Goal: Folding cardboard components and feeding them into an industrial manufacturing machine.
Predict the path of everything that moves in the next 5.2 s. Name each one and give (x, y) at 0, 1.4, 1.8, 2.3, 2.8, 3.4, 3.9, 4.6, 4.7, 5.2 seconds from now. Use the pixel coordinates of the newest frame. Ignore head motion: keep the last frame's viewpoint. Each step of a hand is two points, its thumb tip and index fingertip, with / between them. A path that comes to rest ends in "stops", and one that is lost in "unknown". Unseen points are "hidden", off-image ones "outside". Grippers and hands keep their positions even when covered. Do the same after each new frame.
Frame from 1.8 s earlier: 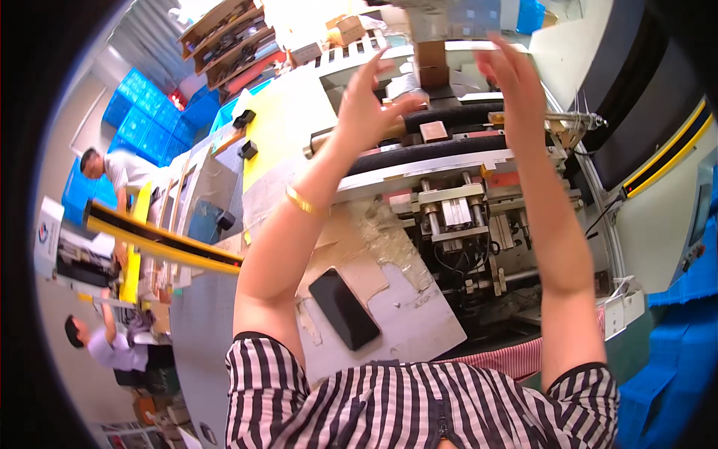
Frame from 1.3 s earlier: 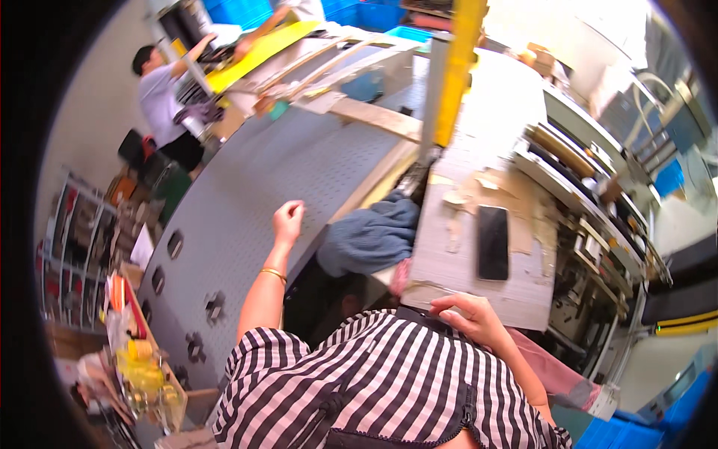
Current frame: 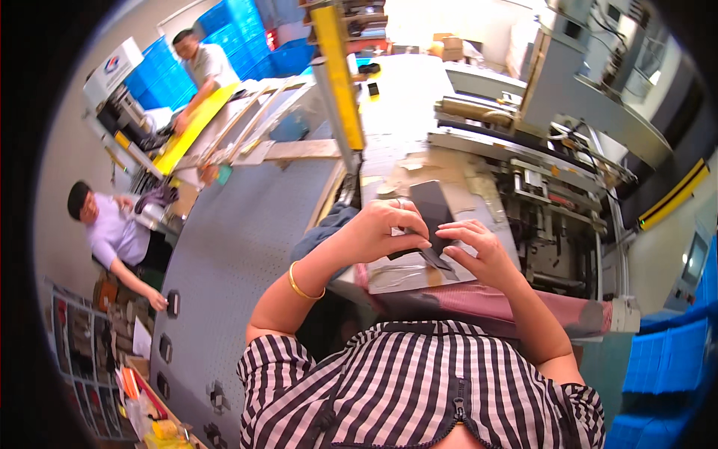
small black box with cardboard flaps: (427, 247) (551, 95) hidden hidden hidden hidden hidden hidden hidden hidden
small black box with cardboard flaps: (217, 395) (217, 395) (217, 395) (221, 356) (249, 252) (518, 242) (544, 146) (541, 96) (541, 96) hidden
left hand: (423, 246)/(423, 237) (518, 136)/(516, 105) (280, 236)/(280, 235) (237, 371)/(230, 368) (279, 256)/(280, 255) (486, 243)/(490, 238) (518, 157)/(525, 137) (487, 159)/(493, 139) (437, 169)/(439, 155) (228, 353)/(221, 351)
right hand: (447, 254)/(441, 232) (555, 132)/(550, 126) (413, 286)/(403, 280) (300, 309)/(295, 302) (342, 271)/(334, 259) (501, 250)/(495, 228) (540, 157)/(546, 131) (501, 198)/(497, 188) (467, 254)/(461, 248) (328, 310)/(321, 303)

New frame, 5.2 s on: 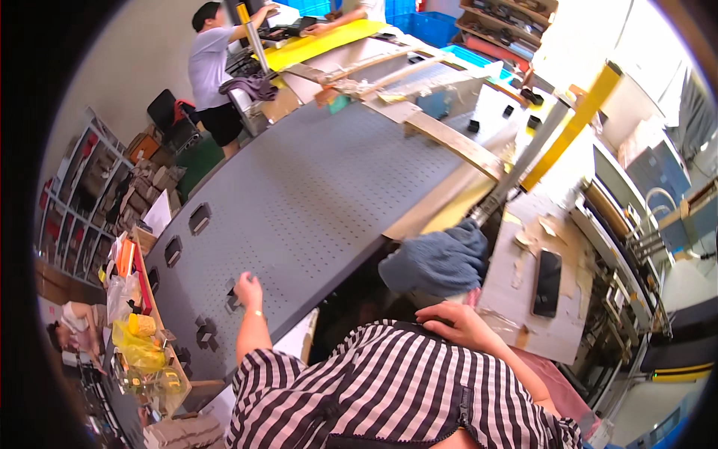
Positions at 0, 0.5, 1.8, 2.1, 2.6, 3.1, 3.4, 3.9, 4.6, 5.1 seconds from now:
small black box with cardboard flaps: (236, 296) (280, 267) (657, 297) (664, 244) (669, 245) hidden hidden hidden hidden hidden
small black box with cardboard flaps: (205, 332) (205, 332) (205, 332) (205, 332) (205, 332) (205, 332) (241, 282) (417, 276) (636, 362) (651, 263)
left hand: (255, 278)/(248, 273) (279, 266)/(281, 267) (624, 284)/(635, 272) (661, 235)/(670, 211) (573, 250)/(582, 238) (261, 280)/(251, 273) (250, 302)/(242, 293) (402, 248)/(398, 247) (587, 337)/(594, 330) (643, 251)/(651, 232)
right hand: (428, 326)/(421, 313) (391, 328)/(385, 313) (635, 296)/(652, 279) (663, 241)/(674, 227) (563, 331)/(560, 324) (426, 320)/(419, 308) (370, 313)/(363, 299) (465, 314)/(463, 293) (600, 343)/(608, 324) (655, 258)/(657, 247)

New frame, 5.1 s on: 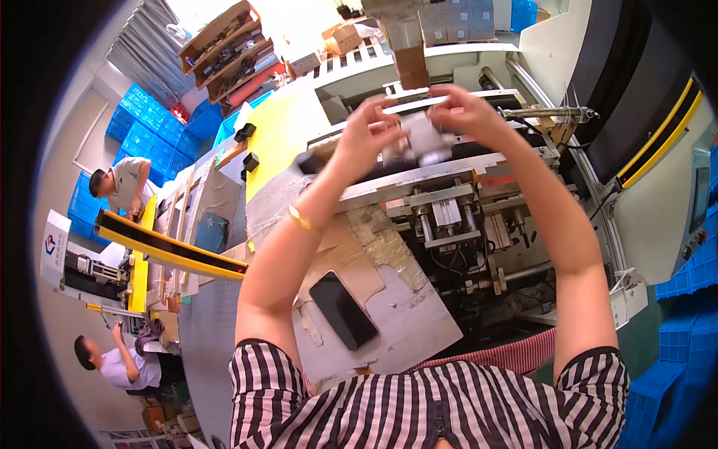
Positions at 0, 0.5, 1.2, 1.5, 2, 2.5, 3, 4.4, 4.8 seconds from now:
small black box with cardboard flaps: (422, 135) (413, 89) hidden hidden hidden hidden hidden hidden hidden
small black box with cardboard flaps: outside outside outside (269, 448) (212, 445) outside (426, 211) hidden hidden
small black box with cardboard flaps: outside outside outside outside outside hidden hidden (277, 446) (263, 415)
left hand: (404, 134)/(393, 100) (397, 168)/(379, 125) (272, 439)/(264, 440) (280, 445)/(278, 445) (259, 389)/(256, 384) (373, 378)/(377, 373) (410, 213)/(407, 177) (282, 447)/(273, 448) (264, 416)/(267, 417)
right hand: (430, 114)/(429, 93) (441, 154)/(430, 150) (288, 417)/(284, 411) (274, 429)/(269, 423) (286, 390)/(268, 377) (400, 362)/(383, 329) (438, 202)/(437, 152) (285, 416)/(279, 408) (284, 426)/(277, 418)

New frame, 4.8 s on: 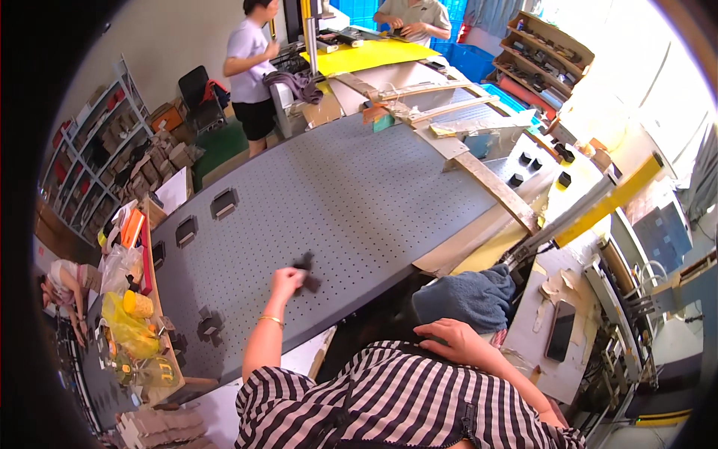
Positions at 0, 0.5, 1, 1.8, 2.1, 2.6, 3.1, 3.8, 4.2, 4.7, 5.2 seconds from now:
small black box with cardboard flaps: (304, 273) (558, 374) (600, 377) (657, 297) (657, 297) hidden hidden hidden hidden hidden hidden
small black box with cardboard flaps: (210, 326) (210, 326) (210, 326) (210, 326) (210, 326) (210, 326) (291, 281) (611, 397) (626, 369) (659, 301) (665, 301)
left hand: (301, 274)/(300, 278) (546, 367)/(547, 359) (583, 372)/(591, 365) (659, 299)/(672, 274) (592, 308)/(599, 298) (271, 281)/(265, 274) (288, 277)/(288, 278) (583, 376)/(585, 370) (591, 361)/(602, 353) (655, 290)/(663, 273) (596, 315)/(606, 307)
right hand: (423, 346)/(417, 330) (553, 370)/(562, 353) (591, 380)/(603, 364) (671, 302)/(678, 293) (568, 370)/(568, 364) (461, 350)/(455, 338) (420, 343)/(415, 331) (578, 382)/(582, 368) (604, 365)/(619, 349) (660, 300)/(665, 291) (580, 359)/(581, 352)

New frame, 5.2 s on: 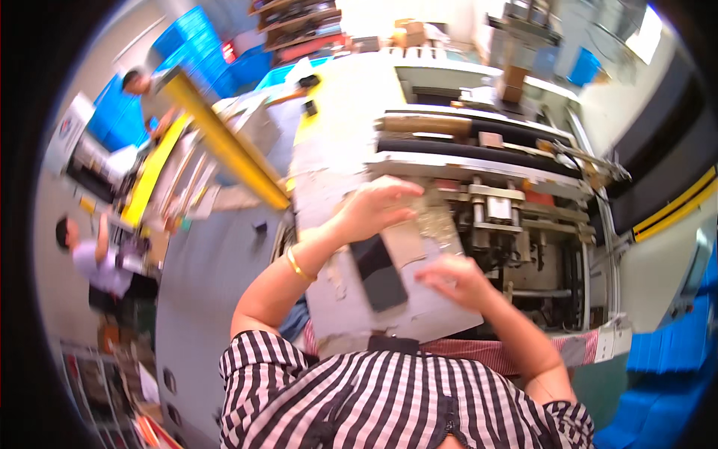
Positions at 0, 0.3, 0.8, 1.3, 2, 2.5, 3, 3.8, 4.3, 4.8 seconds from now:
small black box with cardboard flaps: outside outside (225, 407) (214, 347) (466, 304) (501, 135) (511, 97) hidden hidden hidden
small black box with cardboard flaps: (220, 448) (220, 448) (220, 448) (220, 448) hidden hidden hidden (226, 410) (214, 345) (376, 353)
left hand: (408, 216)/(415, 193) (228, 306)/(229, 304) (238, 413)/(233, 413) (245, 328)/(245, 324) (430, 300)/(437, 280) (489, 125)/(484, 95) (484, 145)/(480, 98) (240, 415)/(231, 413) (223, 340)/(228, 342) (369, 343)/(372, 334)
right hand: (427, 283)/(421, 275) (338, 364)/(331, 355) (252, 383)/(248, 375) (278, 343)/(266, 327) (465, 290)/(466, 259) (511, 127)/(511, 110) (511, 158)/(504, 148) (257, 372)/(254, 365) (266, 364)/(258, 355) (400, 334)/(390, 315)

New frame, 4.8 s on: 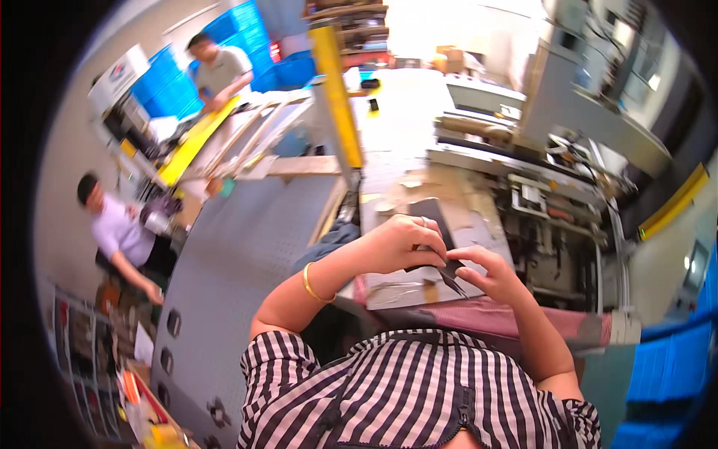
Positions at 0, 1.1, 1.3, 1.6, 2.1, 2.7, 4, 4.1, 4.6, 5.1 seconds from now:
small black box with cardboard flaps: (448, 269) (539, 116) (540, 111) (540, 111) hidden hidden hidden hidden hidden hidden
small black box with cardboard flaps: (219, 412) (219, 412) (219, 412) (219, 412) (225, 380) (245, 270) (545, 128) (546, 113) (541, 125) (543, 129)
left hand: (439, 265)/(442, 258) (536, 109)/(533, 82) (523, 133)/(519, 99) (380, 195)/(382, 187) (237, 385)/(225, 382) (279, 275)/(280, 275) (526, 126)/(523, 107) (534, 112)/(529, 89) (532, 127)/(514, 103) (530, 140)/(523, 122)
right hand: (458, 273)/(450, 256) (547, 110)/(548, 94) (567, 129)/(557, 125) (453, 271)/(445, 266) (310, 314)/(304, 307) (331, 281)/(320, 265) (545, 129)/(544, 118) (549, 115)/(551, 100) (552, 109)/(552, 100) (549, 116)/(546, 108)

